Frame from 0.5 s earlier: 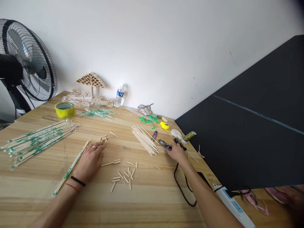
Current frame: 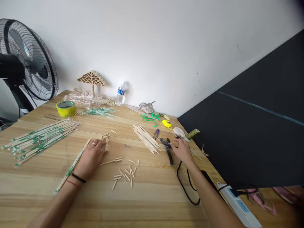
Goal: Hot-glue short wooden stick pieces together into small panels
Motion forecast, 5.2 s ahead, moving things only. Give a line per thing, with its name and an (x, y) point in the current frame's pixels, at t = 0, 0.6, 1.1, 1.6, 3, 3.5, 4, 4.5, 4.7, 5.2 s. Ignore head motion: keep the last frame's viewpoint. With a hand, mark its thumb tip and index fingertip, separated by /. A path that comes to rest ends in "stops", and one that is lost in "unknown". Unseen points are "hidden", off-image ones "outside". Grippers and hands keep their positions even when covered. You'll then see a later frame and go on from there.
black hot glue gun: (183, 142) (183, 142) (189, 139) (221, 126) (156, 151) (152, 162) (148, 165) (146, 169) (144, 167) (146, 159)
small panel of glued short sticks: (107, 148) (121, 158) hidden hidden (121, 152) (120, 156) stops
long bare wooden stick assembly: (105, 163) (105, 163) (105, 163) (105, 163) (95, 158) (95, 156) stops
left hand: (106, 148)/(107, 146) (119, 159)/(120, 157) (124, 164)/(128, 159) (126, 166)/(129, 162) (123, 155)/(117, 153) (120, 159)/(120, 152) stops
right hand: (170, 142)/(172, 139) (181, 147)/(184, 146) (183, 136)/(185, 135) (212, 127)/(214, 127) (157, 160)/(150, 158) (148, 164)/(151, 172) (146, 166)/(147, 174) (143, 170)/(144, 174) (142, 169)/(142, 173) (143, 162)/(141, 165)

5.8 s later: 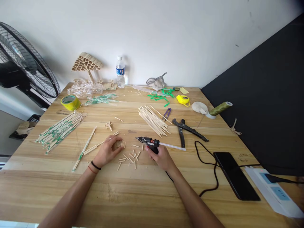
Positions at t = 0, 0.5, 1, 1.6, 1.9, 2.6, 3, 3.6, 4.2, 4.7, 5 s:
left hand: (123, 146)/(122, 141) (123, 146)/(122, 140) (122, 146)/(122, 141) (122, 146)/(122, 140) (122, 147)/(123, 140) (120, 170)/(127, 166) (118, 169)/(127, 167) (122, 170)/(128, 167) (120, 169)/(128, 169) (121, 168)/(130, 170) (121, 168)/(126, 172)
right hand: (146, 147)/(147, 151) (146, 148)/(146, 150) (145, 147)/(149, 152) (146, 145)/(148, 150) (146, 146)/(149, 151) (146, 146)/(147, 150) (146, 146)/(148, 150) (146, 146)/(149, 150) (146, 146)/(149, 151) (145, 143)/(145, 143) (147, 142)/(145, 142)

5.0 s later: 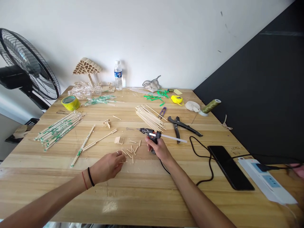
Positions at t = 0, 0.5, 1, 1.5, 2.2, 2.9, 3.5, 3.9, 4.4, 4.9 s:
black hot glue gun: (152, 134) (154, 136) (153, 136) (152, 137) (152, 137) (150, 131) (148, 135) (149, 138) (142, 152) (140, 155)
left hand: (120, 163)/(124, 166) (118, 162)/(125, 161) (117, 169)/(126, 168) (118, 169)/(121, 169) (119, 163)/(119, 167) (117, 163)/(123, 165) (120, 164)/(123, 167) (118, 156)/(120, 154) (115, 152)/(117, 146) (114, 153)/(116, 147)
right hand: (144, 138)/(143, 138) (146, 138)/(148, 141) (145, 138)/(147, 142) (144, 138)/(147, 143) (144, 139)/(147, 145) (142, 134)/(144, 138) (140, 137)/(143, 140) (142, 139)/(143, 144) (136, 156)/(137, 158) (132, 159)/(134, 159)

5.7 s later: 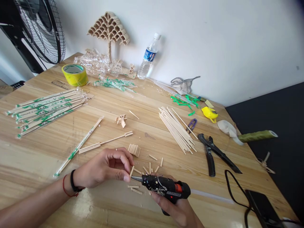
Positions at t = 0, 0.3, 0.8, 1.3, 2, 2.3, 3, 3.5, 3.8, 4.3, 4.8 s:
left hand: (133, 181)/(129, 176) (133, 182)/(130, 177) (132, 184)/(132, 176) (131, 183)/(130, 175) (130, 185)/(127, 180) (130, 186)/(125, 174) (130, 184)/(126, 173) (131, 185)/(127, 173) (130, 184)/(130, 169) (132, 184)/(132, 167) (133, 183)/(133, 166)
right hand: (153, 192)/(148, 181) (154, 190)/(147, 180) (154, 189)/(150, 185) (154, 189)/(152, 190) (153, 190)/(148, 187) (153, 192)/(146, 184) (153, 193)/(147, 181) (153, 191)/(146, 186) (154, 194)/(149, 183) (156, 191)/(149, 187) (153, 190)/(148, 184)

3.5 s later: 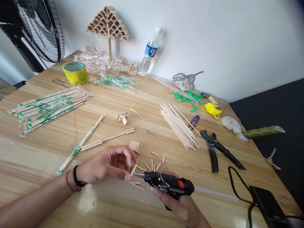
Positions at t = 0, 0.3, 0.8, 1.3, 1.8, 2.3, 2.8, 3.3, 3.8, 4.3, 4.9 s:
black hot glue gun: (169, 185) (169, 183) (171, 181) (170, 182) (167, 181) (169, 181) stops
left hand: (133, 181)/(129, 169) (133, 180)/(132, 165) (134, 180)/(134, 163) stops
right hand: (156, 186)/(148, 182) (156, 190)/(151, 179) (158, 187)/(151, 183) (155, 186)/(150, 181) (156, 188)/(150, 177) (155, 186)/(151, 186) (157, 183)/(156, 190) (156, 186)/(152, 185) (155, 186)/(153, 189) (156, 184)/(157, 193) (156, 182)/(158, 193)

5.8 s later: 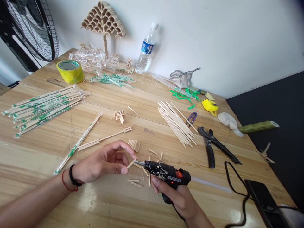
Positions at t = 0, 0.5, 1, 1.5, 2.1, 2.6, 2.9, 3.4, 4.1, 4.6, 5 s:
black hot glue gun: (168, 174) (166, 176) (164, 178) (166, 176) (166, 175) (167, 174) (166, 175) (156, 186) (174, 172) (167, 177) (164, 177)
short wooden stick piece: (132, 163) (132, 163) (132, 163) (132, 162) (132, 161) (132, 161) (131, 162) (125, 150) (136, 175) (140, 181) (140, 179)
left hand: (133, 170)/(134, 159) (132, 169)/(135, 159) (132, 170)/(134, 158) (131, 169)/(134, 157) (131, 168)/(134, 154) (131, 168)/(135, 155) (132, 169)/(135, 156) (126, 158)/(126, 147) (129, 178)/(139, 170) (132, 184)/(145, 180) (132, 182)/(143, 178)
right hand: (153, 177)/(156, 188) (153, 182)/(149, 182) (150, 181)/(146, 172) (151, 175)/(148, 176) (151, 173)/(151, 181) (151, 173)/(152, 181) (151, 176)/(149, 182) (146, 185)/(151, 186) (152, 175)/(157, 177) (146, 182)/(149, 181) (144, 180)/(147, 185)

